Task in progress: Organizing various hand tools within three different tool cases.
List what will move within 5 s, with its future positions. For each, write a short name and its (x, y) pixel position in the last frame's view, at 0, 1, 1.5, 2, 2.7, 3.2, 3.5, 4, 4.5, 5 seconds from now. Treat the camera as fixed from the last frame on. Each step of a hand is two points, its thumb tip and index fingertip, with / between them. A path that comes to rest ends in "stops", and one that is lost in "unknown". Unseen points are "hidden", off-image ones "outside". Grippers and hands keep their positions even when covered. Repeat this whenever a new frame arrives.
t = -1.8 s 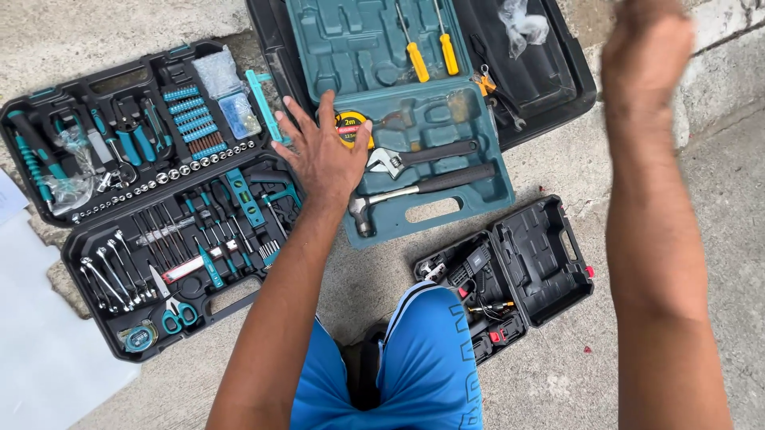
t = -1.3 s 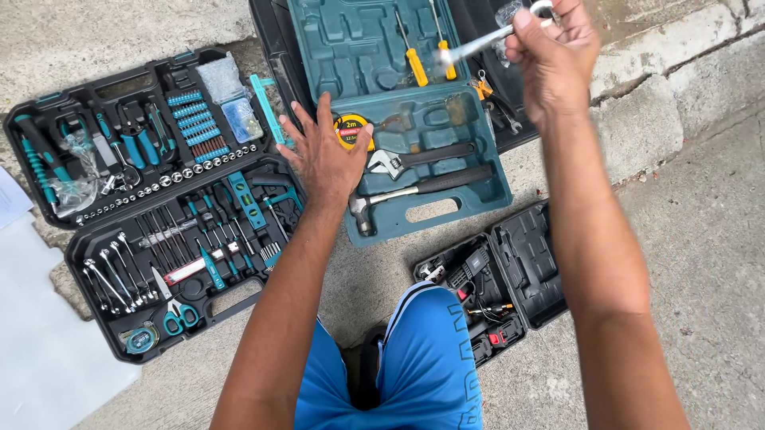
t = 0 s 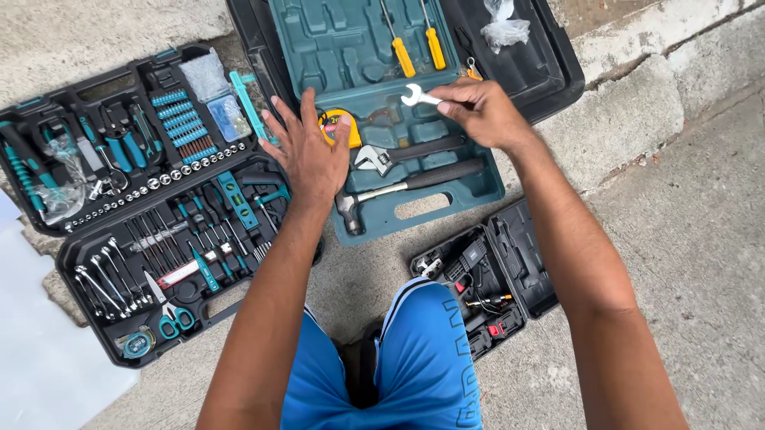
large silver open-end wrench: (445, 102) (367, 130) (338, 150) (362, 150) (368, 154) (410, 148) (418, 144) (345, 129) (350, 141) (362, 152)
orange and black pliers: (472, 75) (472, 75) (492, 69) (416, 111) (419, 117) (438, 115) (434, 109) (419, 112) (412, 107) (413, 111)
left hand: (348, 120)/(307, 90) (379, 128)/(361, 92) (330, 133)/(335, 104) (356, 125)/(356, 99) (360, 131)/(357, 102) (420, 128)/(420, 107) (420, 139)/(415, 110) (343, 103)/(345, 84) (349, 115)/(351, 92) (366, 126)/(378, 115)
right hand: (439, 110)/(428, 95) (378, 138)/(371, 127) (511, 76)/(514, 70) (437, 97)/(427, 82) (410, 146)/(415, 99) (456, 113)/(443, 103) (451, 110)/(438, 99) (444, 99)/(440, 85) (413, 115)/(419, 92) (422, 112)/(444, 92)

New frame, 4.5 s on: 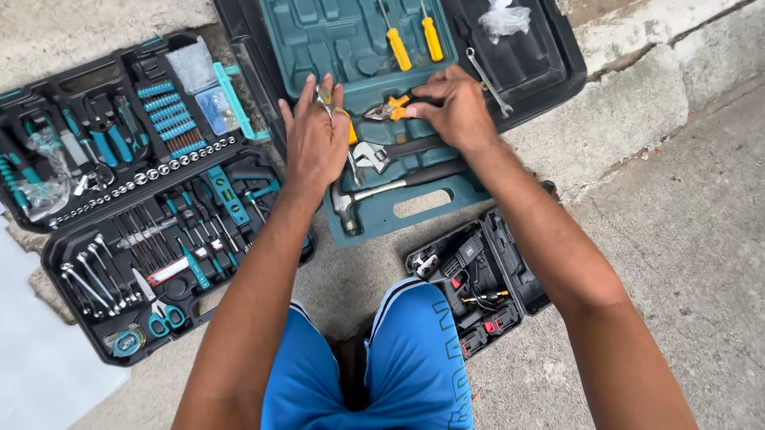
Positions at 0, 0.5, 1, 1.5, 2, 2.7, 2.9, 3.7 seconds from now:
teal plastic tool case: (375, 86) (375, 86) (375, 86) (375, 86) (375, 86) (375, 86) (375, 86) (331, 74)
large silver open-end wrench: (342, 140) (354, 151) (356, 153) (360, 152) (349, 152) (322, 160) (303, 158) hidden
hex key set in yellow holder: hidden hidden hidden hidden hidden (484, 83) (483, 81) (491, 58)
left hand: (339, 112)/(342, 88) (357, 124)/(371, 113) (357, 126)/(373, 116) (364, 127)/(374, 113) (354, 124)/(363, 95) (306, 124)/(314, 106) (288, 134)/(305, 137) (258, 153)/(241, 186)
right hand: (407, 112)/(413, 88) (416, 109)/(439, 88) (420, 113)/(420, 91) (441, 94)/(437, 80) (494, 84)/(502, 79) (489, 80)/(505, 75) (482, 91)/(491, 79) (479, 70)/(471, 76)

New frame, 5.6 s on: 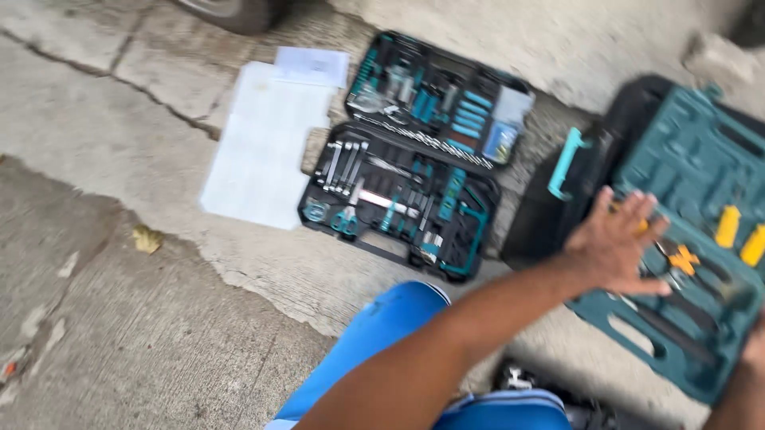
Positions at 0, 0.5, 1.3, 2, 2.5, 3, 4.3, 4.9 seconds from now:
teal plastic tool case: (699, 239) (716, 233) (741, 273) stops
hex key set in yellow holder: hidden hidden (681, 275) (694, 291) (694, 306) (686, 310) (670, 305) (671, 308)
clear tester screwdriver: hidden hidden (728, 305) (745, 342) (739, 372) (726, 384) (723, 362) (721, 341)
left hand: (664, 291)/(661, 215) (685, 294)/(676, 215) (685, 289)/(686, 281) (693, 296)/(697, 298) (691, 307)/(697, 308) (678, 308)/(684, 304) (666, 306)/(674, 306) (666, 306)/(663, 292)

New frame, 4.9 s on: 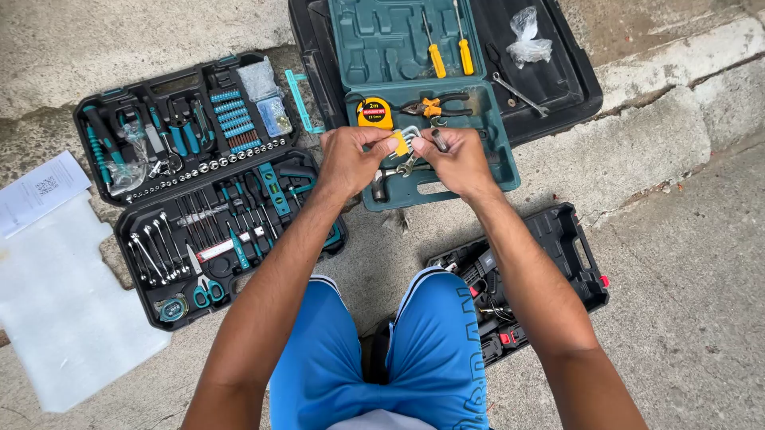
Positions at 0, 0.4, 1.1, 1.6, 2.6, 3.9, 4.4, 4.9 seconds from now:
hex key set in yellow holder: (402, 143) (354, 101) (342, 84) (334, 53) (331, 61) (477, 104) (501, 101) (471, 86)
clear tester screwdriver: (439, 140) (516, 74) (462, 108) (461, 106) (468, 105) (516, 97) (527, 92) (503, 75)
left hand: (396, 145)/(391, 136) (349, 102)/(350, 96) (337, 87)/(339, 80) (329, 55)/(329, 49) (327, 62)/(330, 56) (469, 106)/(473, 99) (464, 139)/(435, 88) (464, 135)/(434, 83)
right hand: (414, 143)/(410, 140) (499, 73)/(500, 82) (451, 113)/(456, 94) (452, 111)/(458, 95) (463, 105)/(461, 99) (495, 100)/(489, 100) (507, 94)/(504, 95) (480, 80)/(480, 78)

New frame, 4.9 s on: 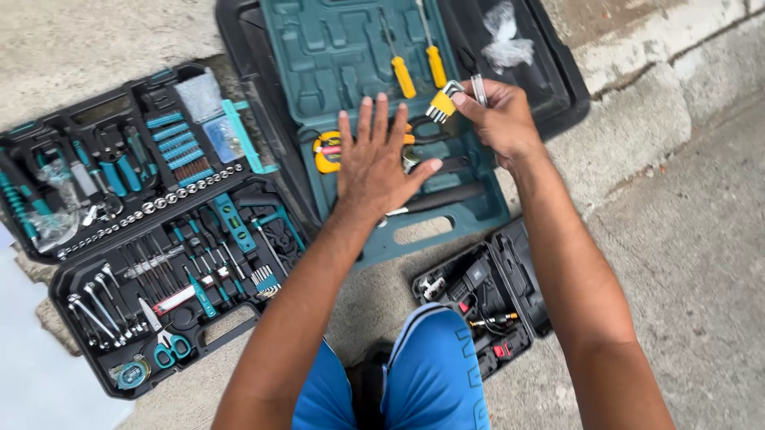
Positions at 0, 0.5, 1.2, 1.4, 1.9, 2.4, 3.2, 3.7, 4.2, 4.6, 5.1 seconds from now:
hex key set in yellow holder: (443, 104) (394, 54) (359, 32) (359, 32) (354, 32) stops
clear tester screwdriver: (479, 91) (421, 30) outside (384, 11) (374, 26) (488, 37) (402, 79) (404, 74) (430, 58) (455, 37) (461, 43)
yellow-handled screwdriver: (398, 64) (398, 64) (398, 64) (398, 64) (398, 64) (398, 64) (394, 64) (393, 61) (397, 60) (417, 38) (425, 43)
left hand: (439, 166)/(401, 104) (441, 163)/(402, 105) (438, 162)/(400, 102) (437, 161)/(400, 103) (440, 162)/(403, 102) (438, 164)/(401, 105) (436, 164)/(399, 109) (436, 166)/(398, 108) (437, 164)/(398, 107) (436, 164)/(398, 108) (421, 153)/(397, 104)
right hand: (453, 97)/(453, 94) (402, 41)/(398, 33) (369, 8)/(375, 4) (368, 19)/(374, 15) (362, 31)/(365, 15) (467, 9)/(462, 12) (396, 84)/(400, 65) (399, 82)/(405, 65) (418, 69)/(422, 60) (438, 42)/(438, 31) (442, 47)/(445, 42)

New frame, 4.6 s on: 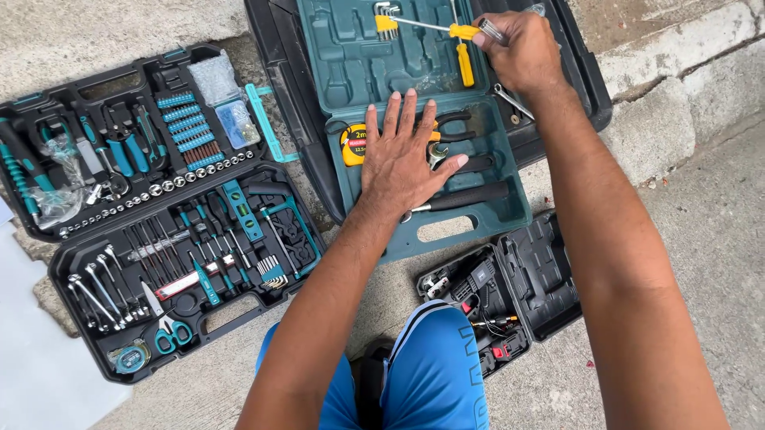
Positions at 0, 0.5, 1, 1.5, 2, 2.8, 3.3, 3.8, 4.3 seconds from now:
clear tester screwdriver: (493, 32) (498, 39) (461, 61) (439, 60) (481, 14) hidden hidden (544, 45) (555, 29)
yellow-handled screwdriver: (457, 31) (465, 37) (452, 44) (442, 44) stops
slim silver combination wrench: (514, 103) (514, 103) (514, 103) (514, 103) (514, 103) (514, 103) (522, 105) (534, 91) (533, 100)
left hand: (466, 160)/(430, 101) (451, 148)/(430, 97) (455, 152)/(431, 97) (456, 150)/(431, 96) (454, 147)/(429, 92) (457, 144)/(427, 91) (461, 151)/(430, 97) (460, 149)/(428, 97) (447, 134)/(422, 92)
right hand: (475, 37)/(476, 26) (479, 42)/(482, 37) (458, 58)/(463, 43) (449, 46)/(459, 50) (457, 35)/(482, 22) (490, 38)/(507, 41) (506, 91)/(527, 79) (526, 58)/(531, 49) (522, 30)/(530, 28)

